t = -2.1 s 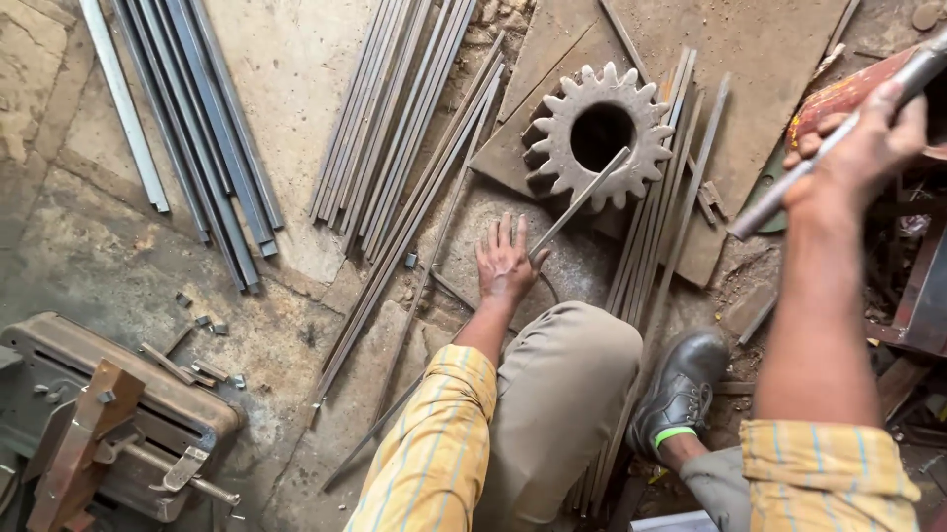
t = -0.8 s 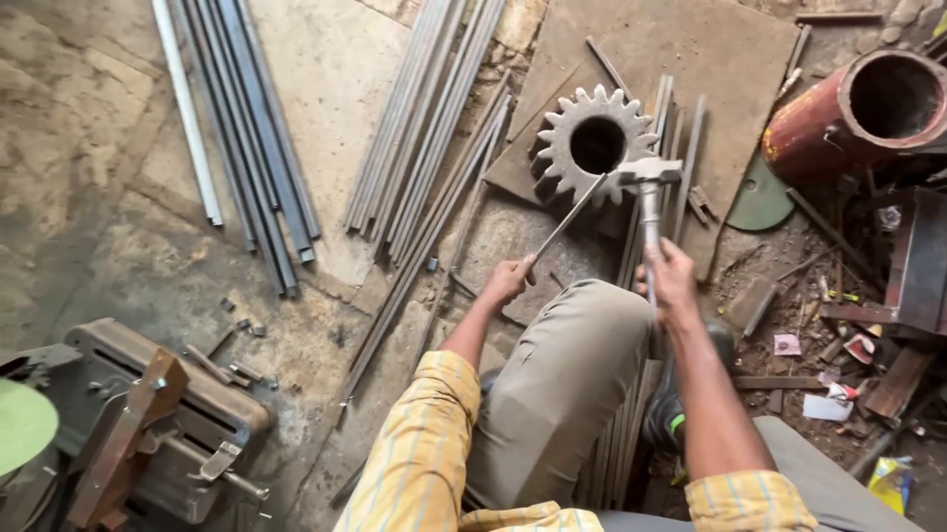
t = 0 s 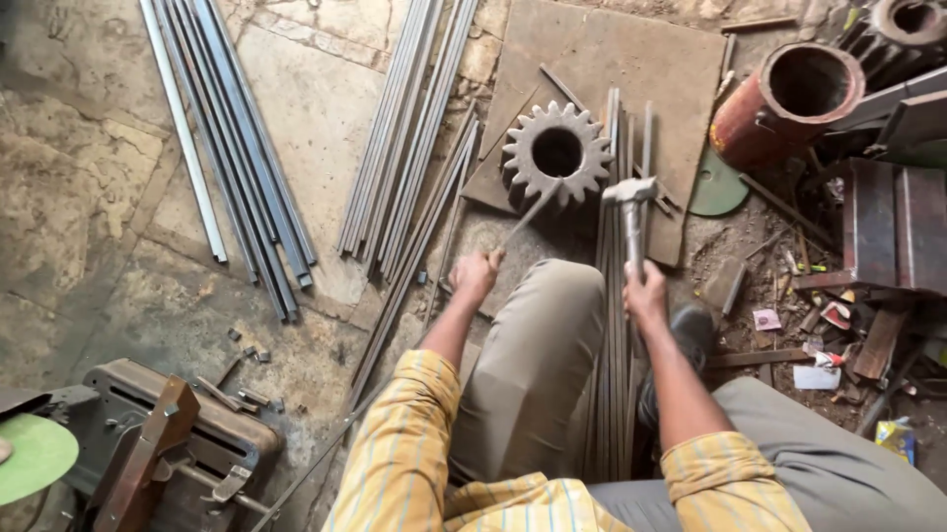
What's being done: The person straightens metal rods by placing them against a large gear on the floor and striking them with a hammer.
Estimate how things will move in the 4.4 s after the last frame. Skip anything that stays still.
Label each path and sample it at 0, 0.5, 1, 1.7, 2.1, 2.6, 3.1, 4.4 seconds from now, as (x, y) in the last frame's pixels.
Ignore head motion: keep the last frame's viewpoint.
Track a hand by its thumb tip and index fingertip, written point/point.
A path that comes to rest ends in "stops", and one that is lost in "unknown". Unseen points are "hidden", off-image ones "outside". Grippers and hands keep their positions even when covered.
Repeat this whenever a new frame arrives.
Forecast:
metal hammer: (633, 241) (599, 300) (596, 314) (582, 279) (575, 261) (590, 258) (627, 145) hidden
thin square metal rod: (462, 288) (401, 71) (578, 140) (669, 105) (665, 95) (564, 156) (591, 141) (435, 132)
left hand: (503, 250)/(486, 257) outside (574, 167)/(574, 164) (688, 174)/(734, 158) (683, 156)/(713, 174) (529, 270)/(529, 290) (553, 221)/(552, 243) (411, 230)/(401, 235)
right hand: (628, 264)/(625, 270) (588, 326)/(594, 327) (601, 336)/(597, 326) (581, 332)/(596, 323) (592, 332)/(603, 330) (607, 308)/(601, 300) (634, 208)/(632, 203) (578, 349)/(571, 358)

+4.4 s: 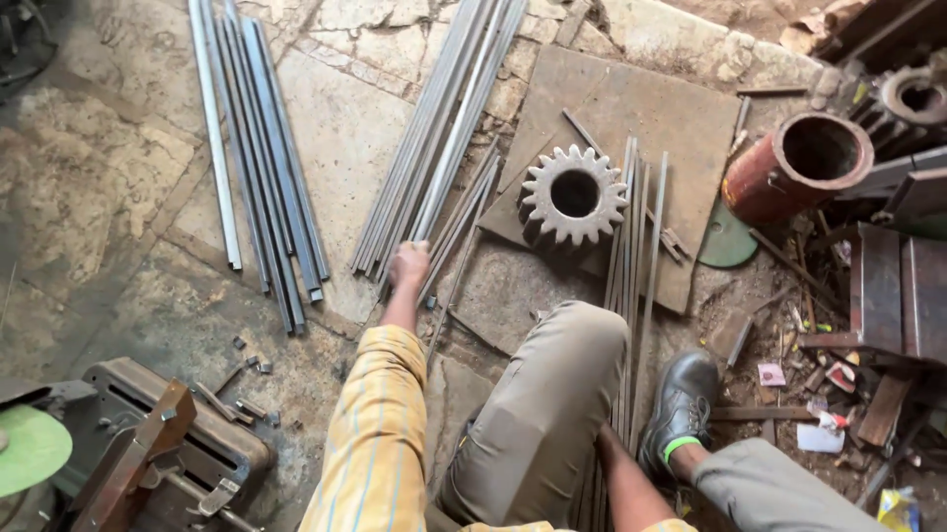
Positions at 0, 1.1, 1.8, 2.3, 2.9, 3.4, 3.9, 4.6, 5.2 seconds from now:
metal hammer: hidden (580, 353) (580, 353) (580, 353) (580, 353) (580, 353) (635, 277) (646, 192) (624, 225)
thin square metal rod: hidden hidden (607, 321) (640, 232) (687, 104) (698, 100) (604, 171) stops
left hand: (425, 238)/(413, 243) (634, 202)/(620, 190) (731, 200)/(699, 179) (676, 200)/(649, 195) (693, 167)/(728, 163) (709, 142)/(751, 164) (572, 272)/(571, 290) (553, 252)/(549, 263) (563, 235)/(560, 249)
right hand: (579, 366)/(571, 376) (572, 396)/(585, 374) (598, 395)/(593, 378) (624, 297)/(642, 269) (633, 272)/(654, 258) (616, 337)/(627, 336) (637, 323)/(634, 332) (650, 255)/(646, 257) (628, 278)/(637, 274)

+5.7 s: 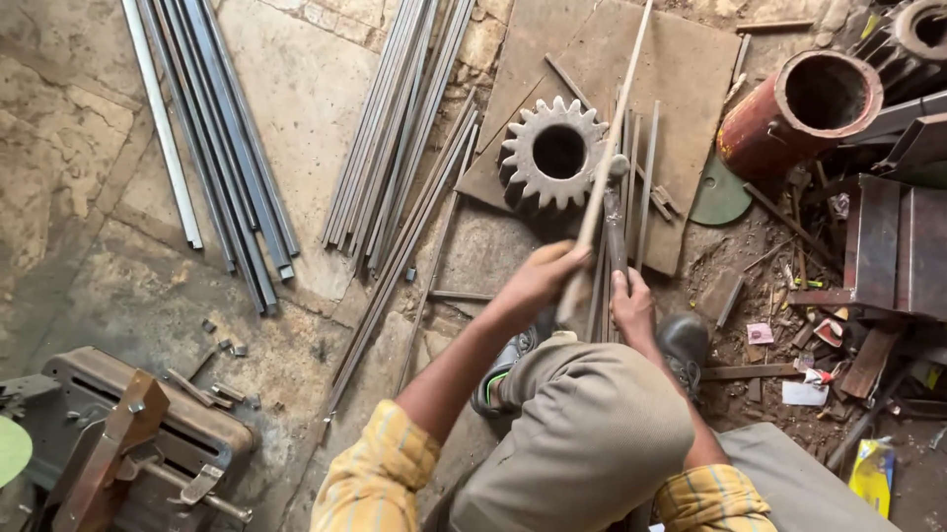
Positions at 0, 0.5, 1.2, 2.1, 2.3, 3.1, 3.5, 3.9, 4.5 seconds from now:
metal hammer: (616, 226) (610, 200) (616, 246) (608, 186) (655, 140) (627, 227) (606, 287) (609, 300) (610, 289)
thin square metal rod: (611, 145) (692, 80) (658, 109) (564, 178) (555, 198) (511, 270) (544, 215) (477, 211) outside
left hand: (585, 248)/(593, 266) (701, 126)/(739, 145) (640, 111)/(688, 138) (492, 302)/(495, 306) (477, 327)/(479, 333) (440, 404)/(428, 400) (518, 291)/(506, 280) (468, 250)/(465, 261) (295, 105)/(343, 113)
right hand: (617, 274)/(615, 270) (620, 273)/(625, 278) (614, 281)/(603, 296) (621, 233)/(614, 261) (664, 211)/(640, 233) (626, 272)/(627, 295) (609, 329)/(609, 355) (609, 324)/(611, 348) (607, 310)/(614, 317)

